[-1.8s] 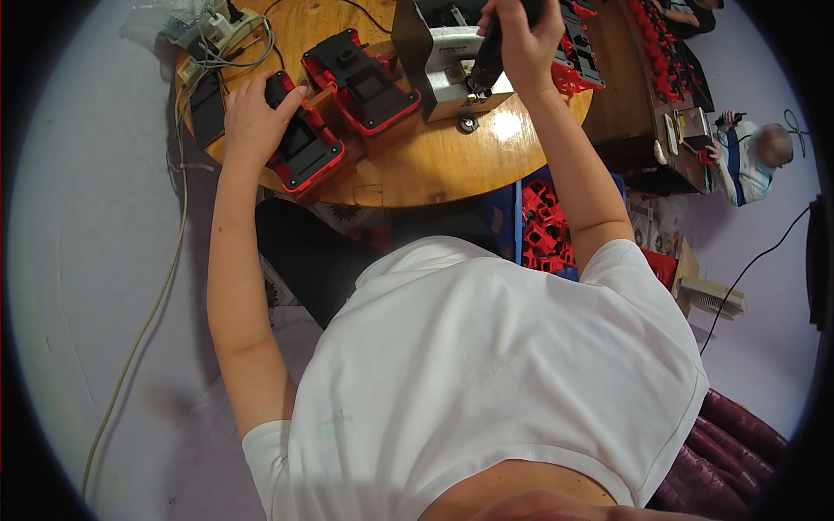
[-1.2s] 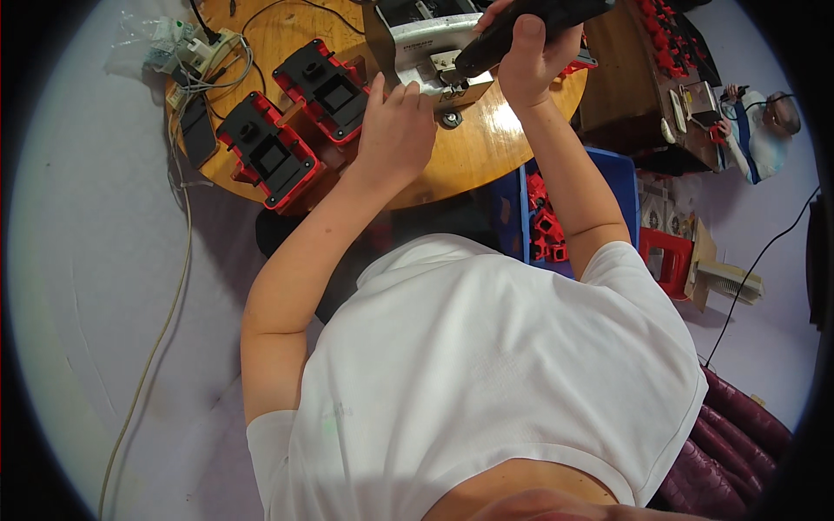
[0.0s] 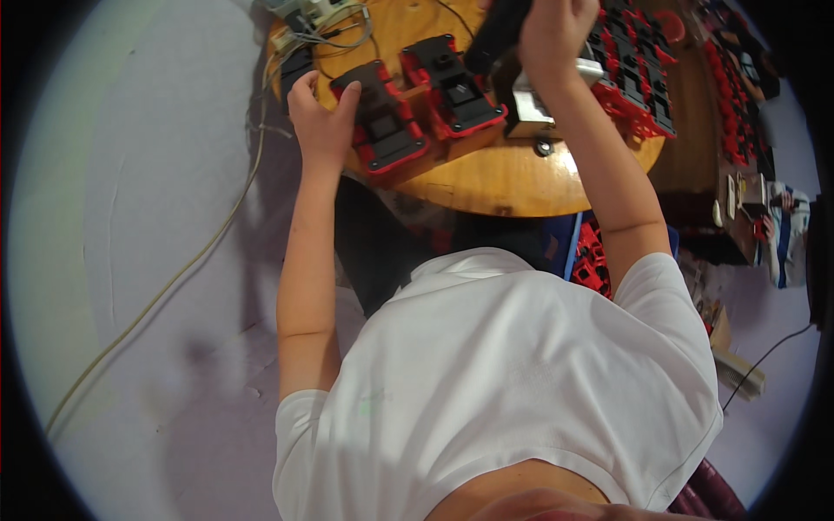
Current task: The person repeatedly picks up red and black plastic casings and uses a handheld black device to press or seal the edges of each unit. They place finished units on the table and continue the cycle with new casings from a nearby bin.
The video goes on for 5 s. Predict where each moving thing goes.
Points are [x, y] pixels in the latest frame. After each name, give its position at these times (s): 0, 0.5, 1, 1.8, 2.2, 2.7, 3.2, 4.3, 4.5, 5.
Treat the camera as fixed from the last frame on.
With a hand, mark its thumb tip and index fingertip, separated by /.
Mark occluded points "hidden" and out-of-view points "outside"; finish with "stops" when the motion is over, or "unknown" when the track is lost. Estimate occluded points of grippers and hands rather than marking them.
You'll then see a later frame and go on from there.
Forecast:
black electric screwdriver: [500, 26] [324, 32] [307, 46] [543, 34] [506, 82] [448, 102] [443, 82] [518, 84] [611, 83] [617, 112]
red and black plastic casing: [378, 117] [395, 116] [398, 118] [383, 120] [353, 89] [386, 47] [680, 274] hidden hidden hidden
red and black plastic casing: [451, 87] [451, 87] [451, 87] [461, 88] [367, 180] [205, 35] [663, 307] hidden hidden hidden
red and black plastic casing: hidden hidden hidden hidden hidden hidden hidden outside [386, 67] [399, 104]
red and black plastic casing: hidden hidden hidden hidden hidden hidden hidden outside [430, 35] [453, 76]
left hand: [351, 85]/[315, 73] [375, 84]/[356, 84] [378, 84]/[361, 84] [476, 64]/[425, 49] [417, 120]/[403, 115] [520, 44]/[511, 89] [701, 198]/[698, 166] outside [444, 78]/[414, 51] [439, 137]/[441, 74]
right hand: outside outside outside outside [478, 80]/[484, 52] [424, 113]/[438, 97] [428, 124]/[435, 104] [500, 57]/[492, 52] outside [651, 46]/[627, 45]

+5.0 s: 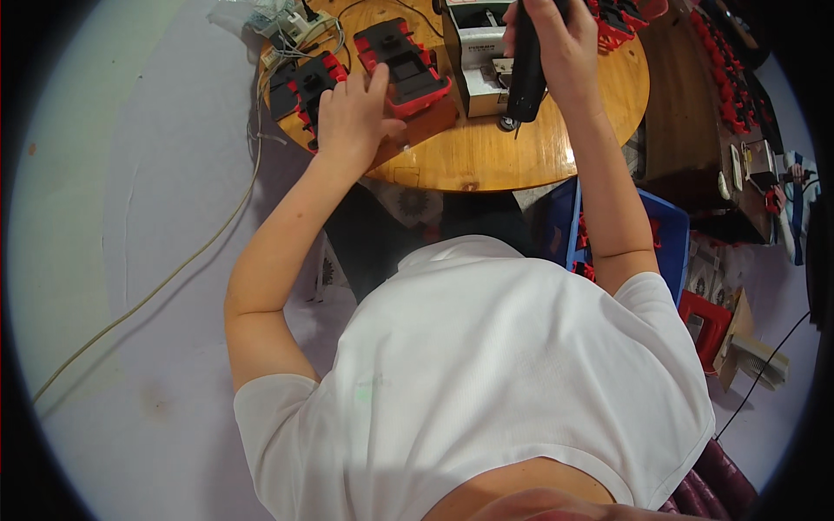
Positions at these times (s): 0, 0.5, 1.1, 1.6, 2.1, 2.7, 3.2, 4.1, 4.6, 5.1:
black electric screwdriver: [529, 55] [539, 54] [548, 35] [536, 44] [462, 40] [418, 51] [522, 40] [529, 46] [559, 34] [527, 42]
red and black plastic casing: [321, 91] [345, 115] stops
red and black plastic casing: [401, 68] [411, 68] [414, 84] [405, 79] stops
left hand: [400, 125]/[389, 67] [415, 72]/[390, 28] [420, 58]/[399, 32] [379, 68]/[350, 50] [394, 83]/[367, 43] [398, 85]/[369, 44] [369, 61]/[357, 49] [363, 66]/[347, 56] [493, 125]/[488, 96] [437, 69]/[439, 55]
right hand: outside outside [551, 13]/outside [547, 18]/[560, 1] outside [398, 5]/outside [540, 1]/outside [539, 21]/[550, 4] outside [541, 5]/outside

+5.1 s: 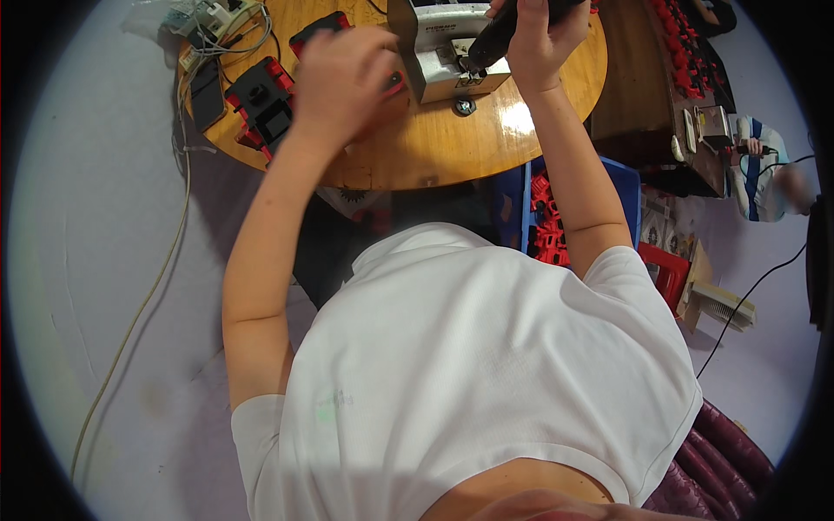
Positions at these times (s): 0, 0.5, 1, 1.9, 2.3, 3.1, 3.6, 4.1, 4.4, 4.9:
black electric screwdriver: [506, 26] [484, 36] [356, 54] [500, 35] [509, 32] [278, 104] [346, 75] [493, 35] [475, 40] [235, 133]
red and black plastic casing: [267, 107] [286, 124] [284, 123] [286, 126] [287, 126] [290, 124] [286, 123] [289, 123] [287, 122] [279, 143]
left hand: [387, 54]/[388, 38] [283, 60]/[262, 52] [289, 60]/[263, 51] [287, 59]/[263, 53] [287, 60]/[263, 53] [293, 60]/[270, 52] [291, 57]/[267, 50] [289, 58]/[265, 52] [289, 59]/[264, 51] [269, 59]/[248, 21]
right hand: outside outside outside outside outside [247, 50]/outside outside outside outside [211, 79]/[240, 3]

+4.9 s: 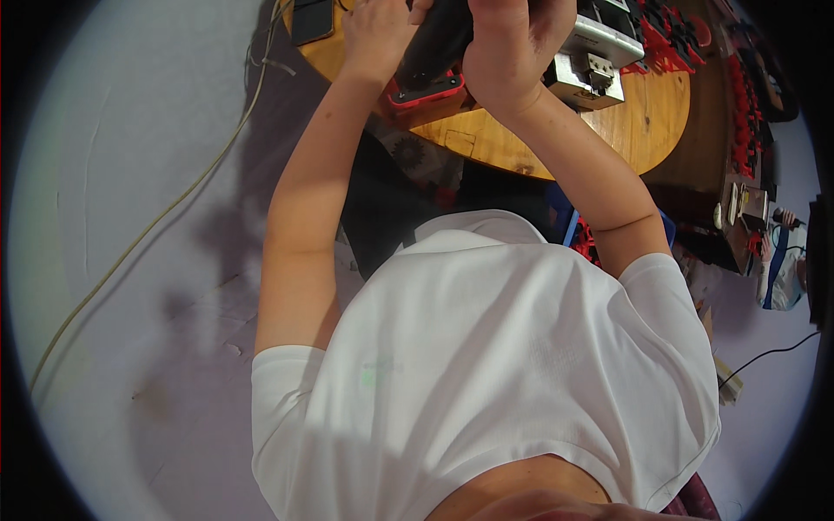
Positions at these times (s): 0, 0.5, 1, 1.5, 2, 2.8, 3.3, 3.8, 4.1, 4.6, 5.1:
black electric screwdriver: [440, 36] [415, 39] [648, 67] [646, 71] outside outside [661, 59] outside outside outside [659, 63]
red and black plastic casing: [420, 76] [413, 95] [419, 63] [417, 63] [421, 65] [421, 65] [421, 65] [421, 65] [421, 65] [421, 65] [421, 58]
left hand: outside [435, 9]/outside [427, 6]/outside [422, 6]/outside [426, 14]/outside [425, 13]/outside [423, 10]/outside [425, 11]/outside stops
right hand: outside [361, 7]/outside [678, 34]/[695, 28] [667, 41]/[683, 33] unknown

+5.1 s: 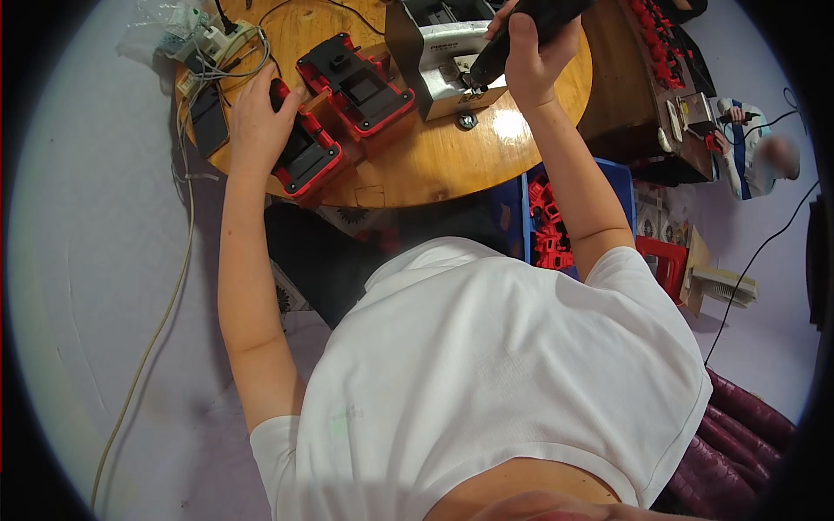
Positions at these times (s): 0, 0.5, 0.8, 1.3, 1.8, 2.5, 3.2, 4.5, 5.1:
black electric screwdriver: [519, 33] [383, 28] [262, 44] [517, 39] [531, 36] [490, 39] [254, 49] [531, 26] [229, 63]
left hand: [298, 85]/[270, 64] [299, 95]/[265, 83] stops
right hand: [515, 12]/outside outside outside outside [529, 22]/outside outside outside [526, 18]/outside outside

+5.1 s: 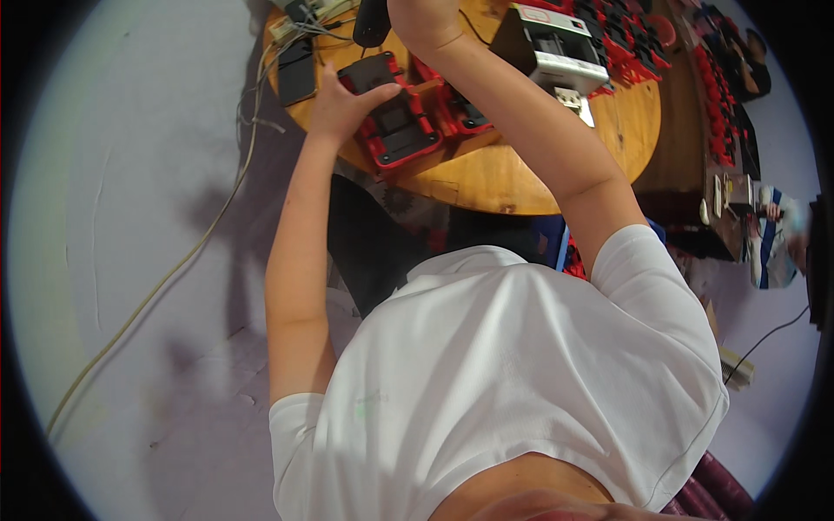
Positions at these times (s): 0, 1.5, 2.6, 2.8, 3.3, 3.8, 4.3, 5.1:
black electric screwdriver: [374, 20] [630, 95] [335, 25] [330, 26] [326, 33] [521, 8] [600, 65] [493, 109]
red and black plastic casing: [388, 111] [405, 112] [379, 112] [377, 111] [381, 113] [400, 126] stops
red and black plastic casing: [459, 98] [459, 98] [459, 98] [459, 98] [459, 98] [462, 84] [419, 71] [440, 93]
left hand: [398, 92]/[332, 66] [386, 87]/[340, 71] [402, 92]/[348, 69] [403, 92]/[348, 67] [401, 94]/[356, 75] [468, 68]/[417, 44] [397, 3]/[394, 28] [416, 69]/[414, 73]
right hand: outside [627, 81]/[648, 65] outside outside outside outside outside [480, 78]/[475, 82]

